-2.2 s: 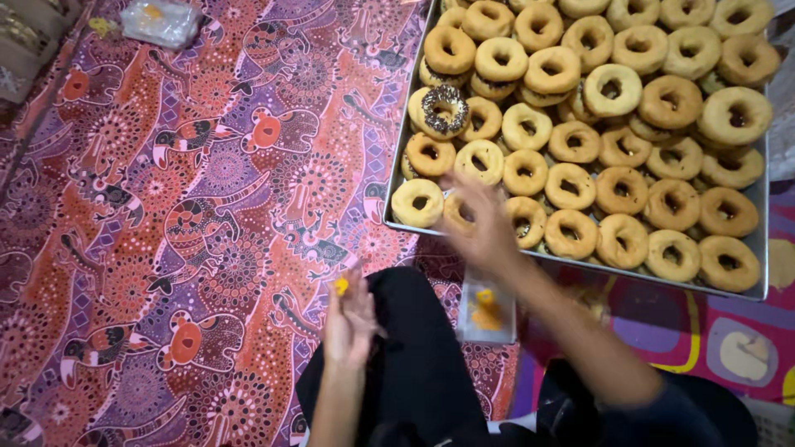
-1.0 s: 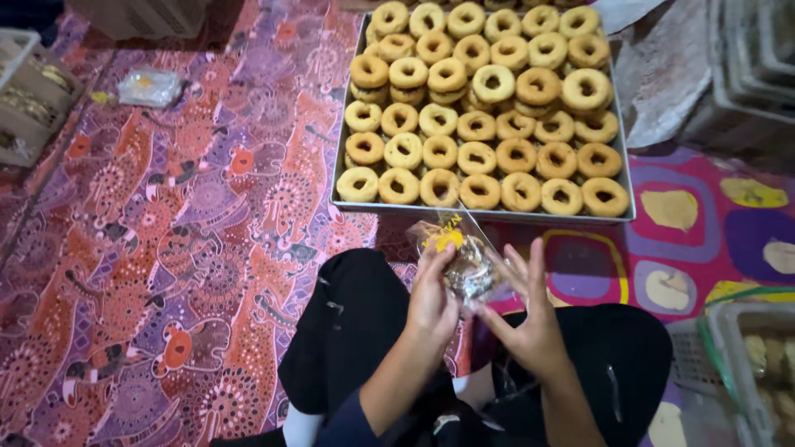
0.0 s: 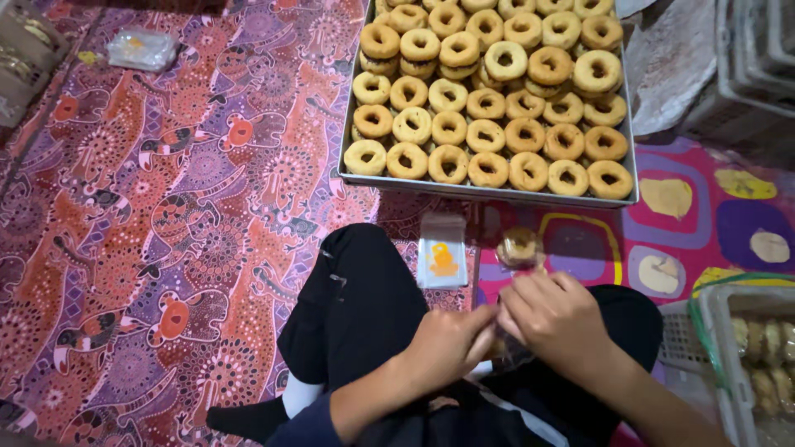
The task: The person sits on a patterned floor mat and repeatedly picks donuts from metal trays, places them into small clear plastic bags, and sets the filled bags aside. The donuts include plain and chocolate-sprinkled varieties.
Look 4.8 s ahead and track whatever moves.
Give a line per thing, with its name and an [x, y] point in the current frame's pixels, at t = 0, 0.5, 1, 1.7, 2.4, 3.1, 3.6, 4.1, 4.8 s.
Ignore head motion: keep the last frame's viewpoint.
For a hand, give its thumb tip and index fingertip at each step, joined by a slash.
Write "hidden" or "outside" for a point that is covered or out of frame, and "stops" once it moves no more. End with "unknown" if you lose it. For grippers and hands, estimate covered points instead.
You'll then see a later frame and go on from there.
chocolate-sprinkled donut: [493, 346] [476, 343] [450, 327] [411, 335] [518, 246] outside hidden hidden hidden
clear plastic bag with yellow logo: [499, 344] [479, 339] [449, 331] [409, 337] [516, 247] outside hidden hidden hidden
donut in clear wrapper: [519, 247] [519, 247] [519, 247] [519, 247] [519, 253] outside hidden hidden hidden
clear plastic bag with yellow logo: hidden hidden hidden hidden hidden hidden hidden [440, 271] [396, 251]
left hand: [487, 326]/[492, 313] [467, 336]/[480, 328] [426, 299]/[449, 290] [393, 352]/[387, 330] [435, 338]/[440, 317] [411, 274]/[404, 259] [408, 264]/[401, 243] [433, 282]/[421, 243] [388, 239]/[408, 240]
right hand: [511, 308]/[517, 295] [579, 281]/[588, 273] [445, 324]/[445, 311] [421, 332]/[421, 320] [513, 249]/[518, 244] outside [741, 347]/[755, 338] [426, 241]/[429, 241] [518, 237]/[518, 230]

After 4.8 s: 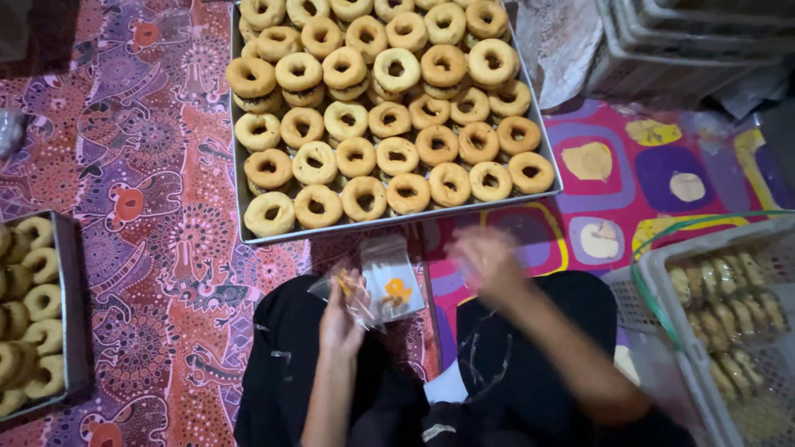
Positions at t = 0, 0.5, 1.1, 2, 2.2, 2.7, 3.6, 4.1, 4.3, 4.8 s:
chocolate-sprinkled donut: [530, 173] [531, 206] [438, 297] [471, 363] [431, 290] [464, 319] [333, 373] [450, 256] [459, 258] [459, 258]
clear plastic bag with yellow logo: [347, 293] [405, 267] [426, 297] [478, 359] [444, 273] [468, 302] [330, 371] [449, 256] [459, 258] [459, 258]
left hand: [335, 283]/[356, 277] [388, 255]/[409, 247] [433, 291]/[427, 272] [445, 350]/[459, 342] [388, 283]/[407, 277] [459, 293]/[472, 303] [326, 396]/[316, 392] [389, 304]/[364, 272] [392, 308]/[374, 260] [379, 273]/[342, 251]
right hand: [458, 259]/[457, 252] [549, 221]/[534, 206] [463, 306]/[457, 275] [472, 315]/[478, 307] [557, 254]/[557, 260] [507, 286]/[504, 243] [357, 368]/[359, 370] [465, 257]/[475, 249] [415, 263]/[421, 262] [383, 274]/[384, 273]

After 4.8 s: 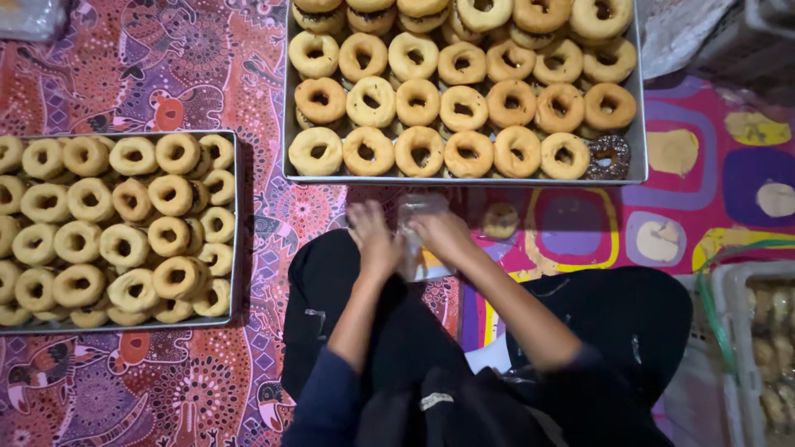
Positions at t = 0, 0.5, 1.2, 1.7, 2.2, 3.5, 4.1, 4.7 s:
chocolate-sprinkled donut: [517, 153] [511, 158] [472, 280] [455, 263] [460, 306] [360, 321] [501, 212] [499, 217]
clear plastic bag with yellow logo: [420, 238] [392, 251] [438, 241] [444, 245] [459, 300] [359, 317] [501, 212] [499, 217]
left hand: [409, 225]/[374, 196] [360, 235]/[386, 225] [436, 246]/[426, 214] [453, 253]/[447, 227] [443, 286]/[454, 280] [345, 340]/[339, 334] [420, 254]/[399, 211] [400, 223]/[367, 195]
right hand: [414, 228]/[415, 227] [493, 174]/[512, 156] [502, 279]/[473, 269] [470, 286]/[479, 241] [495, 280]/[486, 263] [385, 319]/[389, 325] [488, 211]/[500, 211] [425, 223]/[425, 215]

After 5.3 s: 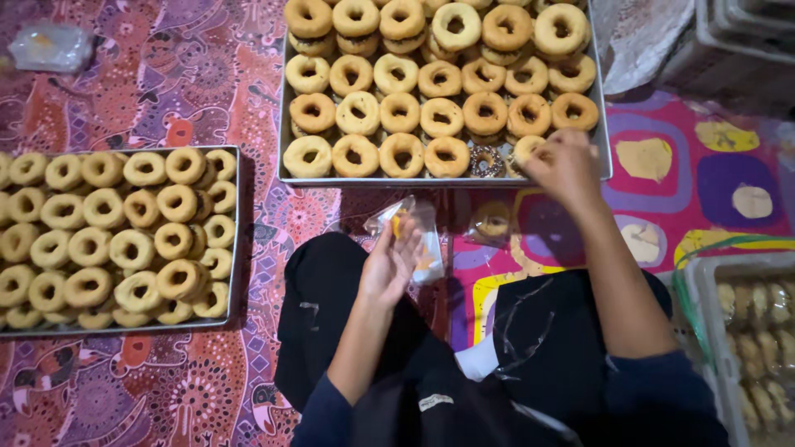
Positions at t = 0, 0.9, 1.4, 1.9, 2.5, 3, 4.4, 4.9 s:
chocolate-sprinkled donut: [492, 223] [492, 223] [492, 223] [492, 223] [492, 223] [492, 223] outside hidden
clear plastic bag with yellow logo: [492, 223] [492, 223] [492, 223] [492, 223] [492, 223] [492, 223] outside hidden
chocolate-sprinkled donut: [530, 155] [439, 249] [453, 308] [464, 386] [346, 281] [337, 309] outside outside
clear plastic bag with yellow logo: [396, 226] [439, 244] [453, 300] [467, 385] [354, 282] [340, 308] outside outside
left hand: [384, 226]/[403, 222] [443, 250]/[453, 240] [442, 287]/[453, 286] [454, 366]/[458, 365] [327, 290]/[331, 294] [309, 314]/[309, 312] [523, 310]/[536, 285] [454, 306]/[460, 284]
right hand: [527, 161]/[540, 157] [462, 269]/[487, 226] [466, 299]/[451, 275] [475, 375]/[461, 335] [397, 263]/[391, 263] [364, 295]/[361, 294] [789, 411]/outside outside

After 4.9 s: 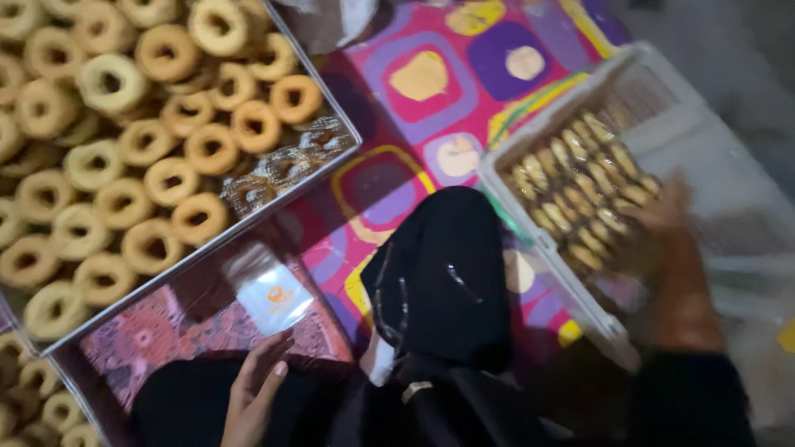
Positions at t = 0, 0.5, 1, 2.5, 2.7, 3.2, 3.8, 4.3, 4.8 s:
white plastic basket: [646, 205] [646, 205] [513, 178] [368, 251] stops
chocolate-sprinkled donut: [199, 219] [199, 219] [199, 219] [199, 219] [199, 219] [199, 219] [196, 229] [307, 321] [311, 345]
clear plastic bag with yellow logo: hidden [264, 306] [264, 306] [264, 306] [252, 324] [95, 397] [118, 380] [132, 348] [150, 348]
left hand: [283, 364]/[282, 335] [253, 393]/[251, 364] [219, 423]/[216, 396] [269, 326]/[234, 298] [242, 324]/[199, 316] [80, 411]/[97, 363] [98, 395]/[117, 352] [101, 368]/[128, 319] [121, 367]/[139, 317]
right hand: [622, 195]/[651, 175] [552, 262]/[577, 276] [464, 200]/[489, 200] [236, 317]/[236, 308] [223, 326]/[227, 310] [238, 383]/[200, 330] [163, 271]/[171, 252] [280, 325]/[253, 334] [279, 358]/[229, 335]

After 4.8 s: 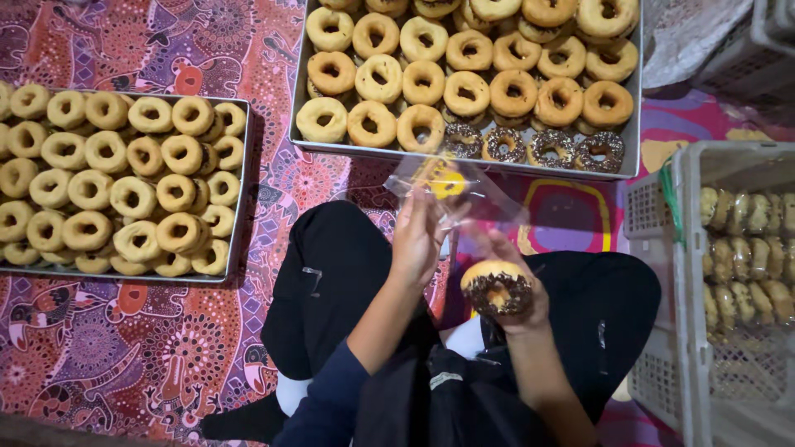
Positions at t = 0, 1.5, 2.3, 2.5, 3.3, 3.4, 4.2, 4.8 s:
chocolate-sprinkled donut: [497, 288] [446, 248] [461, 330] [427, 348] [346, 294] [349, 294] [497, 204] [497, 204]
clear plastic bag with yellow logo: [450, 192] [433, 225] [467, 327] [436, 347] [345, 291] [347, 292] [497, 204] [497, 204]
clear plastic bag with yellow logo: hidden hidden [432, 220] [432, 220] [432, 220] [432, 220] [428, 224] [416, 198]
left hand: [414, 187]/[435, 164] [446, 234]/[454, 208] [447, 304]/[455, 293] [426, 324]/[435, 325] [325, 315]/[321, 307] [336, 318]/[332, 306] [416, 237]/[411, 194] [395, 208]/[378, 187]
right hand: [535, 281]/[493, 232] [477, 258]/[483, 220] [485, 277]/[491, 268] [504, 281]/[510, 235] [363, 293]/[368, 292] [366, 299]/[374, 292] [421, 206]/[426, 208] [416, 238]/[418, 216]

